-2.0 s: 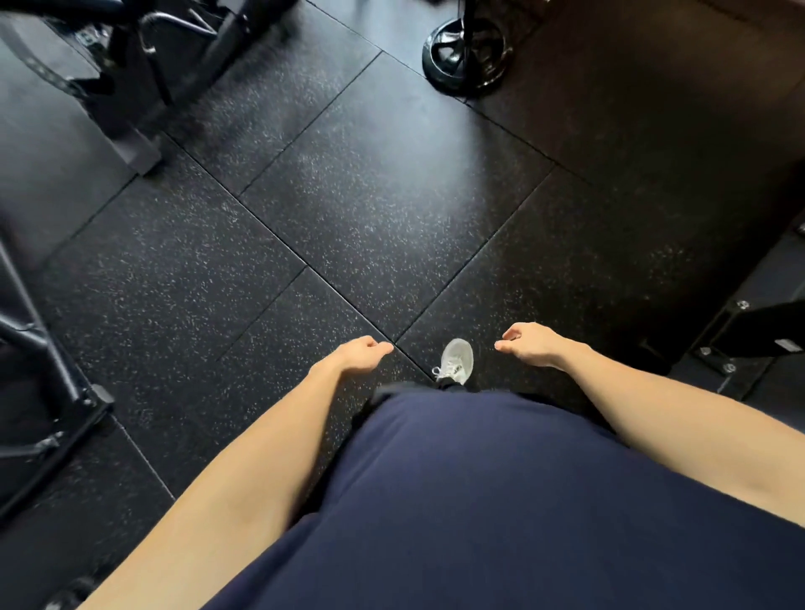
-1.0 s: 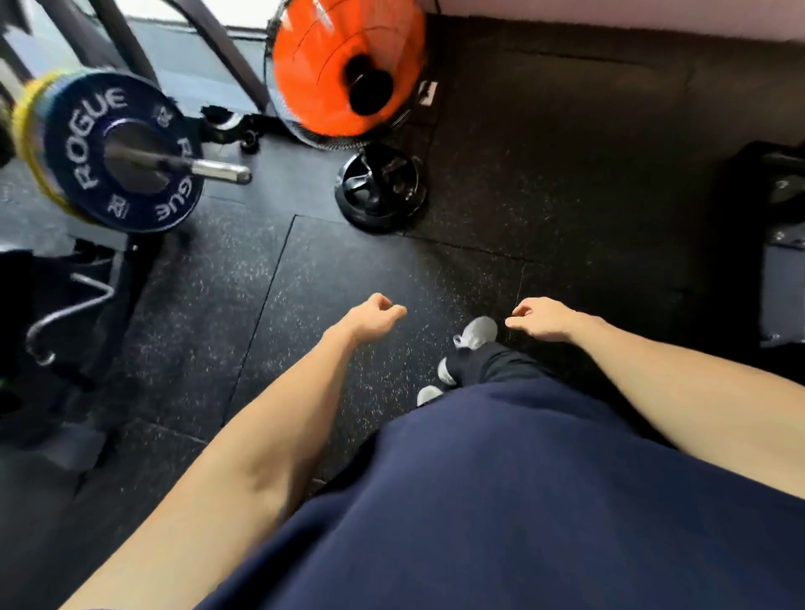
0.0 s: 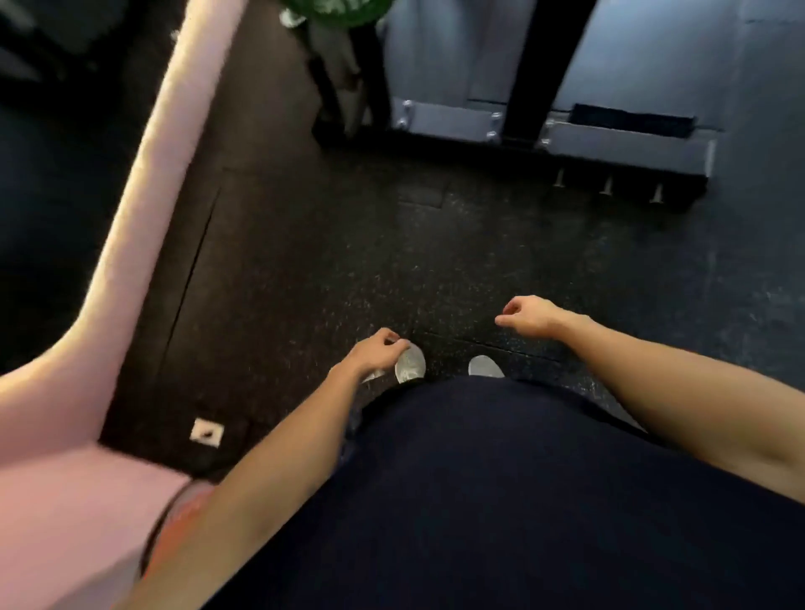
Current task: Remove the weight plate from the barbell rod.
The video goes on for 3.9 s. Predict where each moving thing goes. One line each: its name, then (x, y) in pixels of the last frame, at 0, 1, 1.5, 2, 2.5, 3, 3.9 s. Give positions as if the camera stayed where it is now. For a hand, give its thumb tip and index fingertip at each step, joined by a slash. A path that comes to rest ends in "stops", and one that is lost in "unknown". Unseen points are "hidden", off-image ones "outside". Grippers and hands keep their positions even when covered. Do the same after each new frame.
left hand: (409, 336)/(398, 335) outside unknown
right hand: (495, 317)/(505, 313) (638, 58)/(654, 48) outside unknown

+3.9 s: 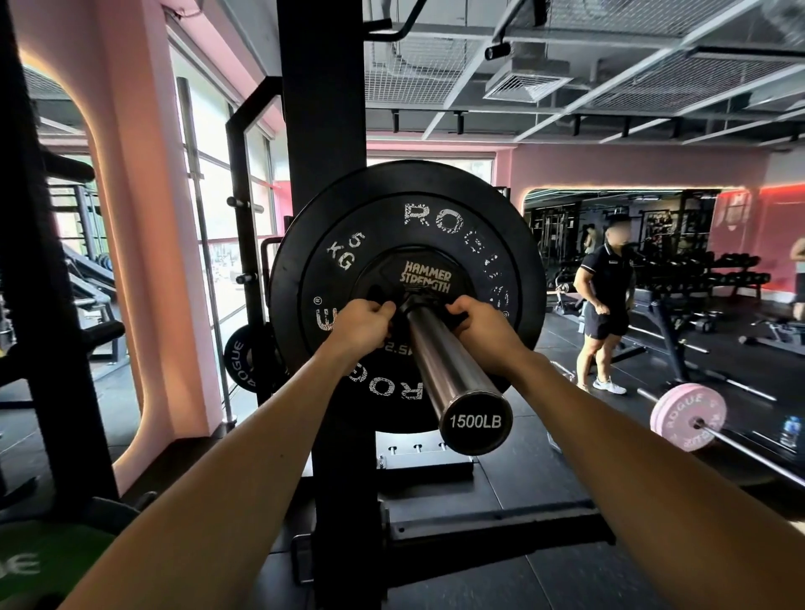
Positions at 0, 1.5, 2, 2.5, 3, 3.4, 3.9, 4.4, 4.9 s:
black barbell collar clamp: (421, 309) (429, 304) (423, 304) (427, 311) (436, 333) (473, 408) (617, 508) outside (687, 432)
left hand: (391, 301)/(394, 326) (426, 276)/(402, 294) (419, 288)/(415, 297) (405, 295)/(402, 309) (414, 312)/(397, 326) (454, 359)/(444, 369) (686, 492)/(580, 458) outside (710, 481)/(660, 402)
right hand: (454, 335)/(438, 314) (422, 280)/(435, 314) (427, 282)/(434, 308) (451, 296)/(454, 317) (470, 314)/(469, 340) (528, 369)/(528, 410) (680, 415)/(689, 457) outside (719, 413)/(718, 422)

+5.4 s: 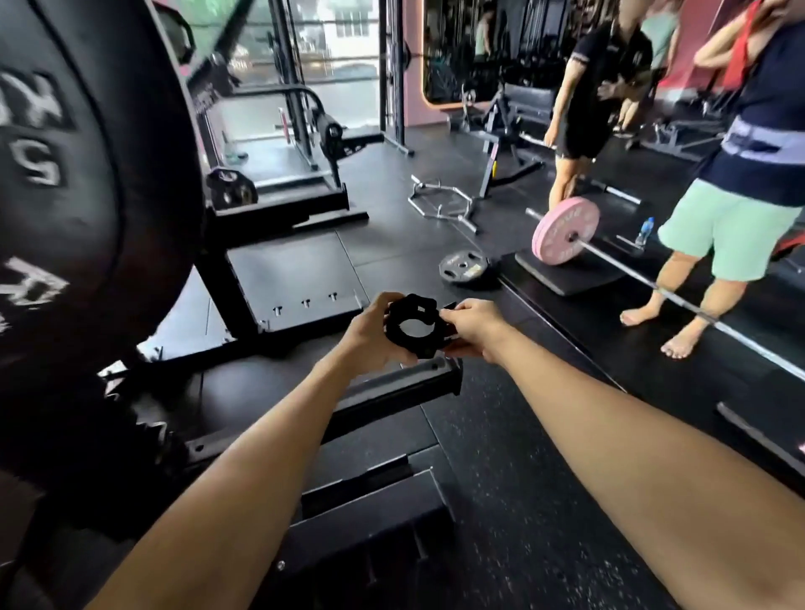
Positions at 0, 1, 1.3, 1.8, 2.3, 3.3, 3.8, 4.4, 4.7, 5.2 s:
black barbell collar clamp: (416, 326) (419, 373) stops
left hand: (416, 368)/(406, 305) (412, 394)/(403, 349) (410, 382)/(394, 342) (404, 472)/(368, 409) outside unknown
right hand: (441, 313)/(449, 318) (428, 358)/(436, 366) (425, 360)/(435, 353) (433, 463)/(438, 403) outside outside outside unknown

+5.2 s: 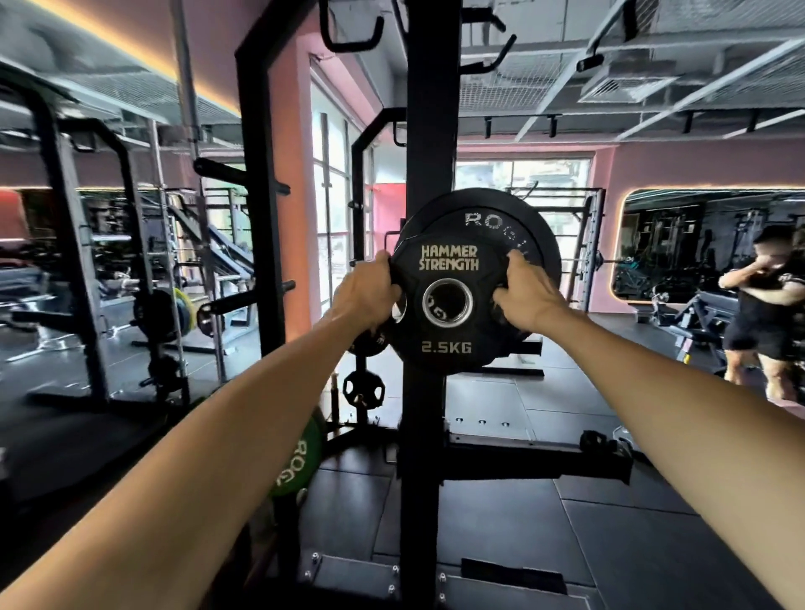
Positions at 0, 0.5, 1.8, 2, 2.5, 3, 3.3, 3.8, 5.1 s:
small black Hammer Strength 2.5 kg plate: (447, 303) (304, 291) (211, 212) (216, 190) (231, 165) (252, 174) (265, 180) (266, 181) (256, 184)
left hand: (390, 285)/(387, 269) (207, 275)/(208, 253) (152, 201)/(156, 194) (162, 179)/(163, 172) (186, 155)/(187, 147) (216, 163)/(209, 158) (231, 169)/(228, 164) (235, 172)/(231, 163) (173, 254)/(172, 234)
right hand: (498, 288)/(504, 272) (315, 279)/(325, 263) (214, 204)/(218, 197) (220, 186)/(218, 184) (240, 162)/(237, 163) (261, 170)/(264, 163) (274, 175)/(279, 169) (276, 178)/(283, 167) (215, 254)/(242, 234)

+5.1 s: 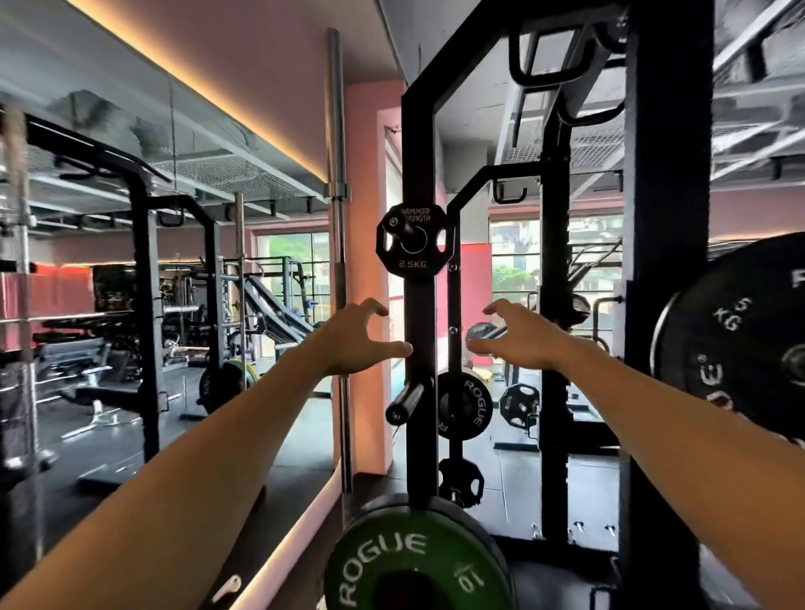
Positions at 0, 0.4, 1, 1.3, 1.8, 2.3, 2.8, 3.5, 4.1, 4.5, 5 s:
large black Rogue 5 kg plate: (752, 352) (752, 352) (752, 352) (752, 352) (752, 352) (752, 358) (766, 360) outside outside (602, 426) (446, 415)
left hand: (412, 351)/(387, 316) (496, 417)/(452, 356) outside outside outside/(782, 311) (761, 341)/(667, 281) (779, 340)/(674, 299) outside outside/(692, 263) (553, 389)/(324, 261) (351, 376)/(256, 298)
right hand: (468, 348)/(486, 312) (589, 412)/(594, 354) outside outside outside outside outside outside outside outside (550, 379)/(634, 310)

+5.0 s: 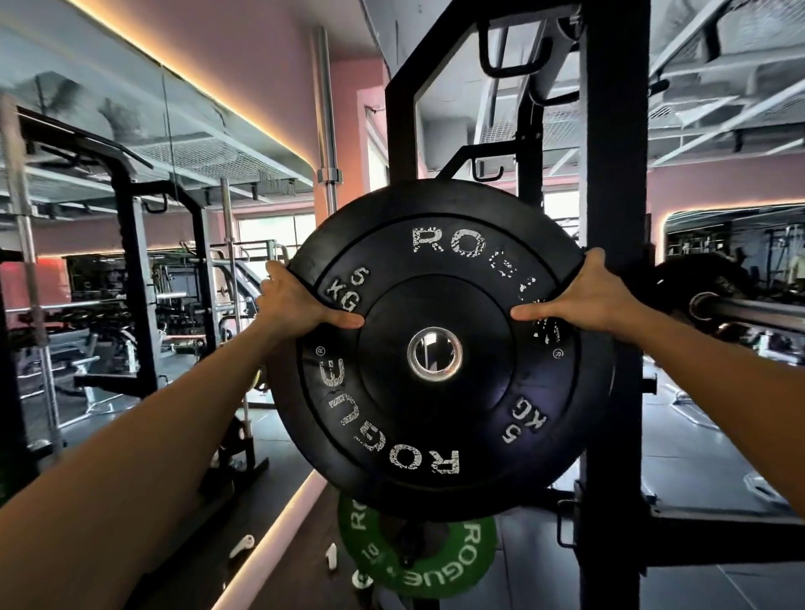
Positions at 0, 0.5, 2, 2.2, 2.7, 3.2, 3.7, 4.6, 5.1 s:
large black Rogue 5 kg plate: (438, 351) (404, 347) (416, 340) stops
left hand: (368, 317)/(286, 267) (352, 321)/(293, 288) (378, 332)/(344, 308) (378, 330)/(344, 306) (376, 328)/(354, 299) (381, 323)/(369, 310) (395, 339)/(377, 316) outside/(716, 329) outside/(789, 302)
right hand: (509, 310)/(571, 262) (449, 317)/(503, 278) (444, 328)/(476, 307) (442, 328)/(477, 307) (446, 324)/(469, 298) (447, 331)/(467, 303) (469, 350)/(485, 314) outside outside

